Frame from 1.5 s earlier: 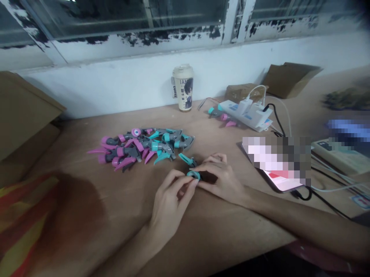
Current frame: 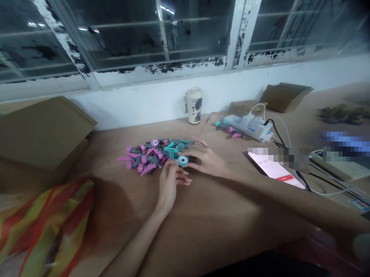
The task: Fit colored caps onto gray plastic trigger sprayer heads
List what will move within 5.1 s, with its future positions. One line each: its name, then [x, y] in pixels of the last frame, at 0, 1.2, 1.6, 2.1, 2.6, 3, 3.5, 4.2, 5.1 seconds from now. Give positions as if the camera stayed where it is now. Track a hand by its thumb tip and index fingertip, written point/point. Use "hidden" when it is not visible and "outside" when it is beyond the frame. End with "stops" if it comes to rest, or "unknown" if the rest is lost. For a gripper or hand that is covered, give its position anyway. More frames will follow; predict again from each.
teal and gray trigger sprayer head: [184, 159] [172, 143] [178, 143] stops
teal and gray trigger sprayer head: [221, 125] [221, 125] [221, 122] [213, 128] [218, 148] [219, 148] [214, 181] [212, 184] [210, 183]
left hand: [178, 161]/[180, 166] [181, 166]/[176, 165] [191, 173]/[184, 164] [190, 173]/[188, 166] [197, 177]/[197, 171] [201, 179]/[200, 173] [211, 187]/[209, 180] [211, 189]/[210, 187] [208, 187]/[209, 185]
right hand: [186, 164]/[180, 157] [172, 150]/[170, 138] [217, 134]/[221, 121] [211, 138]/[210, 132] [217, 159]/[218, 150] [214, 157]/[213, 148] [211, 189]/[208, 180] [212, 192]/[211, 187] [211, 190]/[210, 186]

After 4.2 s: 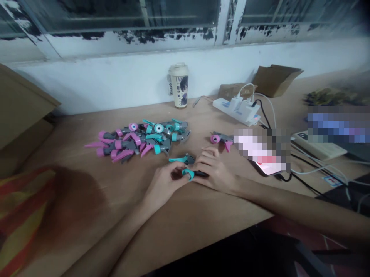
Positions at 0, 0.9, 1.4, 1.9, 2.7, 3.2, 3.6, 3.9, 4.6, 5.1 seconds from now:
teal and gray trigger sprayer head: [189, 169] [188, 168] [190, 165] [196, 160] [193, 157] [192, 161] [192, 164] [193, 165] [192, 165] [184, 146]
left hand: [189, 175]/[190, 172] [186, 173]/[188, 171] [183, 172]/[182, 173] [175, 163]/[175, 166] [183, 160]/[185, 156] [187, 167]/[187, 167] [188, 169]/[188, 170] [188, 170]/[191, 173] [187, 171]/[189, 171] [175, 160]/[181, 161]
right hand: [190, 178]/[189, 172] [190, 175]/[189, 172] [190, 173]/[189, 169] [191, 167]/[194, 163] [188, 170]/[194, 161] [188, 173]/[193, 164] [190, 175]/[192, 166] [191, 174]/[192, 169] [189, 173]/[192, 169] [183, 152]/[185, 145]

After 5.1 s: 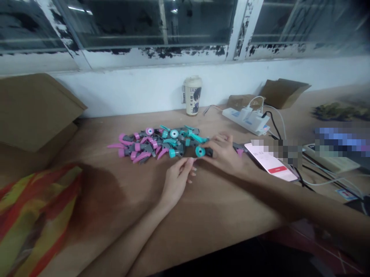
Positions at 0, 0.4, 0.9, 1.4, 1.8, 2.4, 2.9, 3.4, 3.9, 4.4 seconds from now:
teal and gray trigger sprayer head: [203, 150] [186, 134] [194, 130] stops
pink and gray trigger sprayer head: [238, 148] [234, 147] [231, 146] [214, 173] [206, 175] [208, 177] [206, 174] [210, 165] [209, 169] [211, 169]
left hand: [193, 162]/[197, 164] [194, 167]/[195, 172] [194, 170]/[197, 169] [202, 168]/[201, 169] [199, 173]/[200, 171] [201, 175]/[202, 176] [195, 173]/[197, 177] [191, 159]/[192, 164] [199, 167]/[194, 171] [200, 169]/[201, 167]
right hand: [199, 156]/[200, 150] [182, 137]/[182, 129] [225, 151]/[219, 140] [201, 179]/[201, 167] [197, 182]/[193, 166] [199, 182]/[195, 173] [200, 175]/[200, 173] [202, 171]/[202, 160] [202, 178]/[201, 164] [201, 177]/[202, 164]

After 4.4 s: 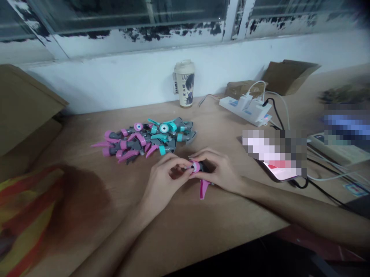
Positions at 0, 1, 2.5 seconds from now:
pink and gray trigger sprayer head: [200, 171] [199, 172] [202, 129]
left hand: [190, 169]/[191, 167] [190, 172]/[190, 171] [158, 152]/[167, 157]
right hand: [191, 179]/[192, 163] [191, 179]/[189, 164] [194, 126]/[199, 126]

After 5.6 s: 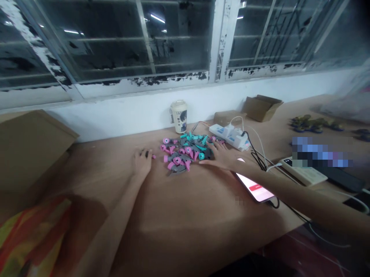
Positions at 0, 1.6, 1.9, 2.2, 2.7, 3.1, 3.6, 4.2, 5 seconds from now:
pile of pink and teal sprayer heads: [188, 151] [196, 148] stops
pink and gray trigger sprayer head: hidden [200, 154] [197, 162] [186, 175] [186, 190] [188, 189] [188, 195] [189, 197] [190, 188]
pink and gray trigger sprayer head: [177, 167] [177, 167] [193, 171] [190, 191] [192, 163] stops
left hand: [151, 152]/[151, 150] [172, 185]/[174, 183] [178, 186]/[176, 177] [184, 190]/[184, 182] [180, 189]/[182, 189] [182, 191]/[181, 194] [185, 197]/[183, 193] [187, 200]/[186, 197] [183, 194]/[186, 194]
right hand: [202, 162]/[207, 142] [202, 143]/[197, 146] [198, 148]/[192, 158] [188, 169]/[184, 173] [183, 193]/[178, 182] [184, 200]/[183, 184] [185, 203]/[183, 195] [186, 203]/[186, 199] [189, 192]/[183, 186]

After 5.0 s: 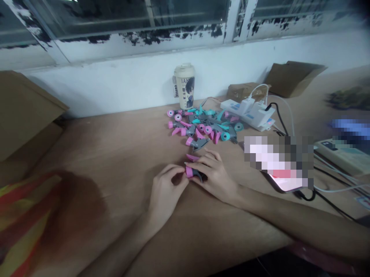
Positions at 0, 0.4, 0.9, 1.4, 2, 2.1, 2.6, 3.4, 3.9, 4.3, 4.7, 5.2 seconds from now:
pink and gray trigger sprayer head: [193, 170] [195, 167] [193, 165] [189, 168] [189, 169] [190, 169] [191, 170] [191, 165] [168, 154] [142, 145] stops
pink and gray trigger sprayer head: [197, 142] [197, 142] [197, 142] [197, 142] [197, 142] [197, 142] [197, 142] [197, 142] [197, 142] [194, 143] [190, 147] [191, 165]
left hand: [184, 176]/[188, 176] [173, 166]/[174, 166] [179, 167]/[182, 172] [181, 172]/[179, 179] [183, 176]/[184, 174] [183, 177]/[185, 173] [184, 176]/[184, 176] [183, 175]/[188, 173] [168, 161]/[165, 153] [142, 149]/[138, 144] [159, 158]/[158, 152] [182, 169]/[183, 164]
right hand: [191, 175]/[185, 166] [190, 174]/[187, 162] [190, 175]/[189, 161] [188, 179]/[186, 168] [188, 180]/[186, 170] [188, 180]/[186, 170] [188, 181]/[188, 171] [190, 174]/[189, 165] [187, 176]/[189, 157] [195, 150]/[196, 145] [181, 155]/[188, 143] [186, 176]/[183, 162]

